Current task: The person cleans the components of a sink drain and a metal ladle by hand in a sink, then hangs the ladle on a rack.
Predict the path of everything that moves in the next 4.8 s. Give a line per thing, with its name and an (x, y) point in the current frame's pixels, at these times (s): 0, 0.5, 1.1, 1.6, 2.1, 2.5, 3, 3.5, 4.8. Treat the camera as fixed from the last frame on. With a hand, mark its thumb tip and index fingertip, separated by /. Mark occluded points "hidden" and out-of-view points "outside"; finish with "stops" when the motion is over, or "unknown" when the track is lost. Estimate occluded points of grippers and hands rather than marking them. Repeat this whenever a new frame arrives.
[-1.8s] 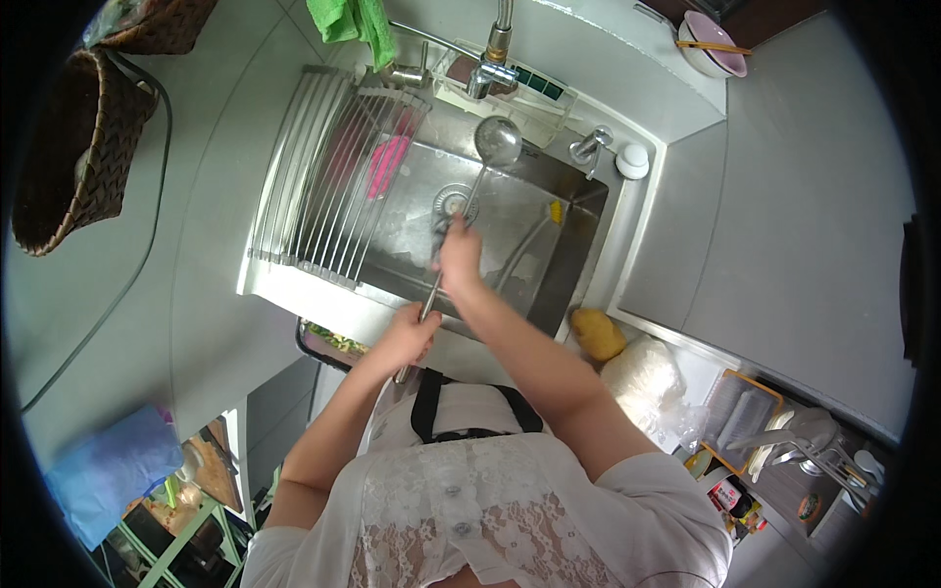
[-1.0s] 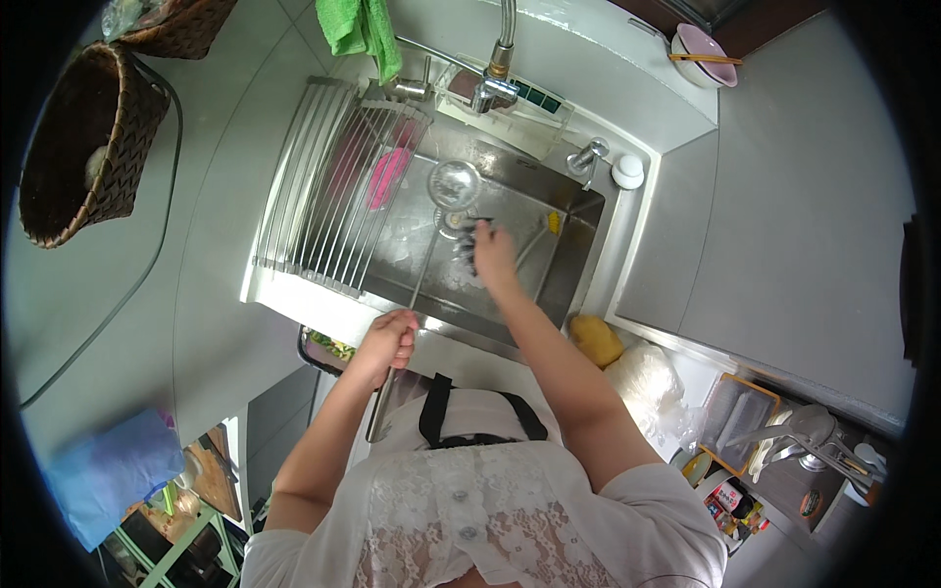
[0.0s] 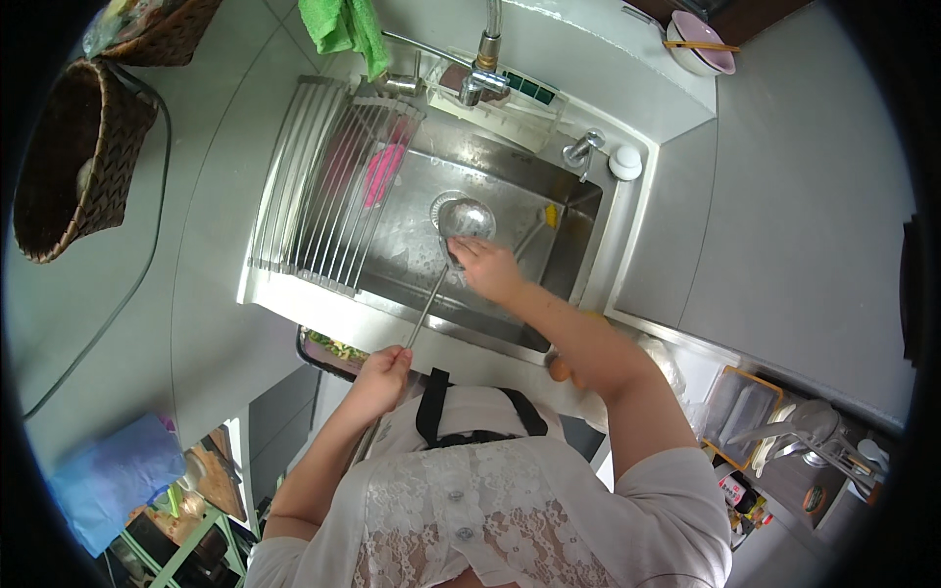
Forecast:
long-handled metal ladle: (431, 298) (422, 312) (422, 318) (416, 297) (426, 283) (399, 263) (399, 282) (398, 283) (449, 272)
black and grey striped scrubbing cloth: (456, 254) (452, 266) (473, 233) (475, 226) (472, 235) (497, 228) (501, 227) (504, 227) (477, 207)
left hand: (411, 352)/(414, 372) (402, 358)/(399, 379) (389, 374)/(380, 383) (388, 357)/(385, 377) (399, 343)/(394, 369) (373, 318)/(371, 339) (350, 318)/(343, 311) (331, 318)/(322, 310) (437, 314)/(426, 333)
right hand: (463, 264)/(454, 244) (460, 275)/(447, 251) (467, 233)/(470, 219) (476, 217)/(485, 205) (480, 201)/(471, 212) (491, 206)/(493, 215) (452, 247)/(456, 231) (502, 191)/(494, 199) (518, 181)/(493, 191)

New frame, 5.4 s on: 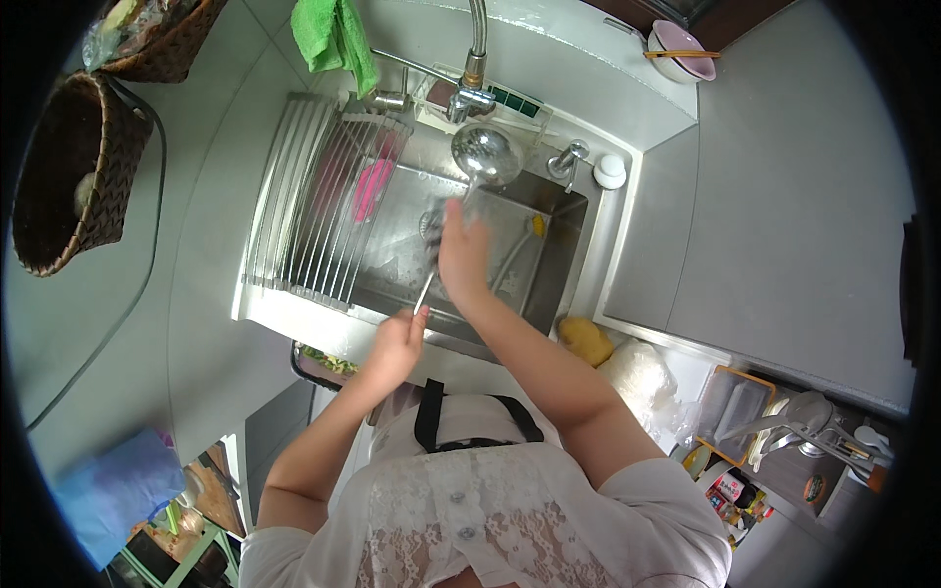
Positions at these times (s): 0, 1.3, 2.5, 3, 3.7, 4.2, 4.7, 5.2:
long-handled metal ladle: (440, 257) (442, 264) (413, 274) (412, 284) (433, 215) (415, 176) (409, 176) (456, 210)
black and grey striped scrubbing cloth: (435, 235) (475, 207) (489, 244) stops
left hand: (424, 310)/(415, 328) (423, 319)/(411, 336) (403, 320)/(395, 336) (402, 327)/(393, 340) (444, 208)/(438, 215) (421, 160)/(426, 157) (428, 152)/(431, 144) (473, 210)/(481, 207)
right hand: (454, 202)/(443, 223) (505, 189)/(481, 187) (407, 102)/(408, 97) (405, 147)/(405, 139) (435, 141)/(433, 156) (443, 153)/(434, 159) (442, 130)/(437, 141) (491, 228)/(483, 229)

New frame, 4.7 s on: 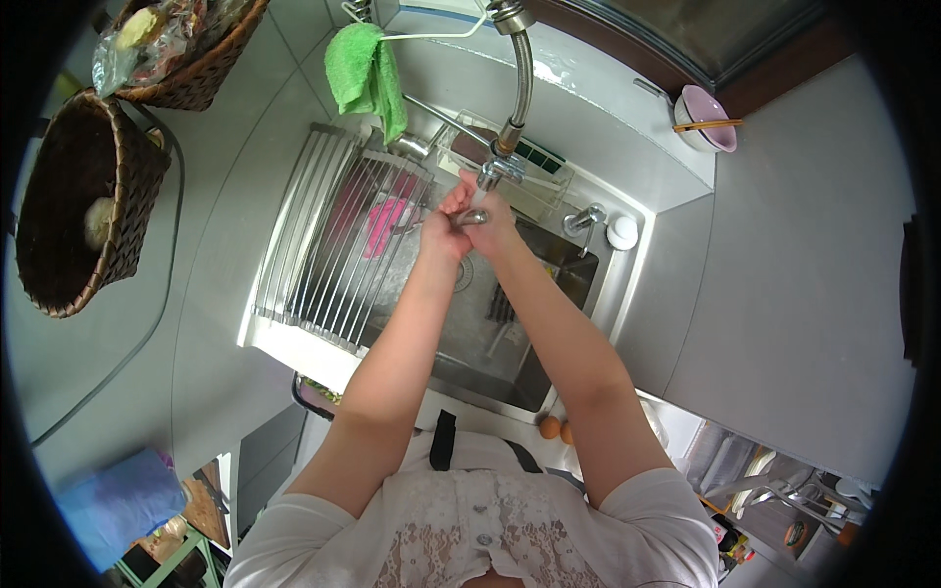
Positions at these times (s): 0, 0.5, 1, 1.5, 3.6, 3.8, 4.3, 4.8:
long-handled metal ladle: (426, 223) (469, 262) (505, 330) (516, 337) (500, 331) stops
left hand: (447, 201)/(450, 193) (485, 260)/(493, 259) (452, 265)/(458, 264) (461, 260)/(462, 262) (441, 262)/(440, 261) stops
right hand: (465, 185)/(459, 196) (504, 286)/(495, 285) (558, 391)/(542, 373) (570, 414)/(556, 391) (551, 388)/(529, 375) stops

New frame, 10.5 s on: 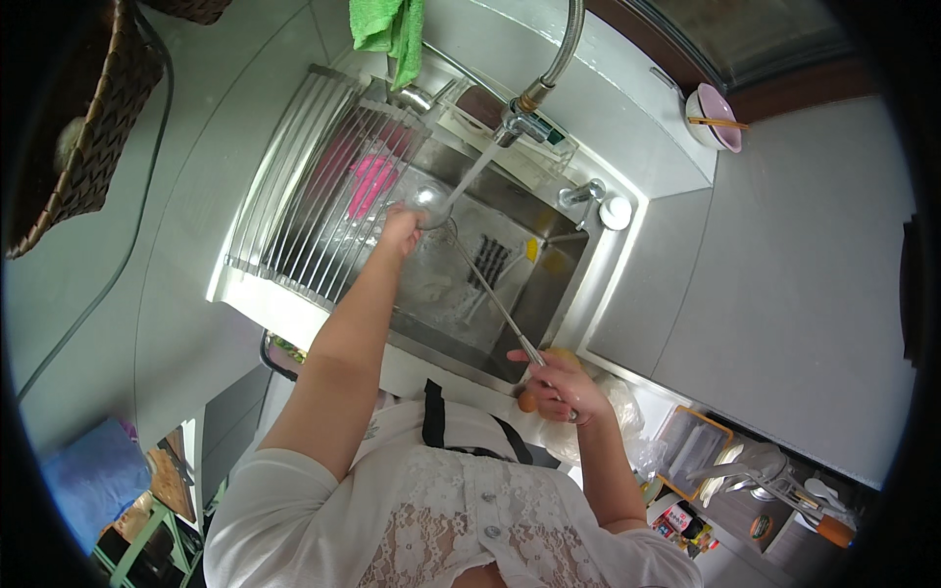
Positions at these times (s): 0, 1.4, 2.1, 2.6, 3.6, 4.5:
long-handled metal ladle: (487, 287) (494, 293) (494, 290) (496, 285) (506, 283) (520, 284)
left hand: (426, 206)/(424, 203) (438, 194)/(440, 199) (430, 185)/(440, 191) (434, 182)/(440, 189) (465, 193)/(445, 203) (487, 201)/(472, 207)
right hand: (542, 360)/(514, 356) (537, 382)/(548, 402) (538, 382)/(551, 403) (540, 379)/(554, 399) (569, 371)/(577, 357) (576, 379)/(583, 364)

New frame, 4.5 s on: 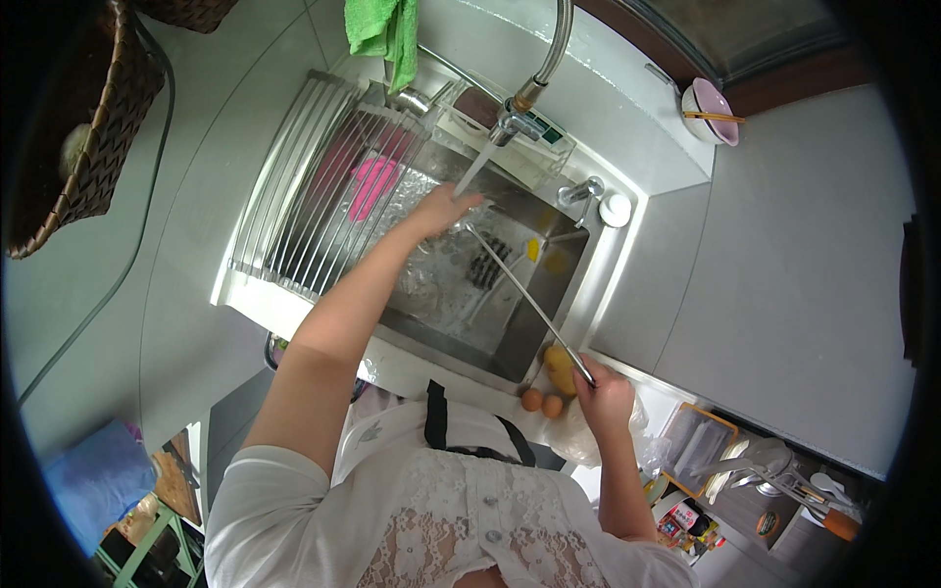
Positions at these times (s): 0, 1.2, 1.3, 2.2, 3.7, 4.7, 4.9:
long-handled metal ladle: (516, 282) (492, 287) (491, 287) (497, 286) (493, 283) (496, 286) (499, 269)
left hand: (481, 199)/(466, 206) (448, 215)/(438, 210) (453, 221)/(440, 209) (463, 223)/(448, 205) (461, 208)/(437, 196) (434, 197)/(450, 195) (452, 189)/(473, 183)
right hand: (577, 375)/(583, 360) (546, 370)/(554, 355) (544, 370)/(553, 355) (547, 370)/(557, 355) (543, 367)/(552, 354) (560, 368)/(545, 386) (548, 348)/(543, 372)

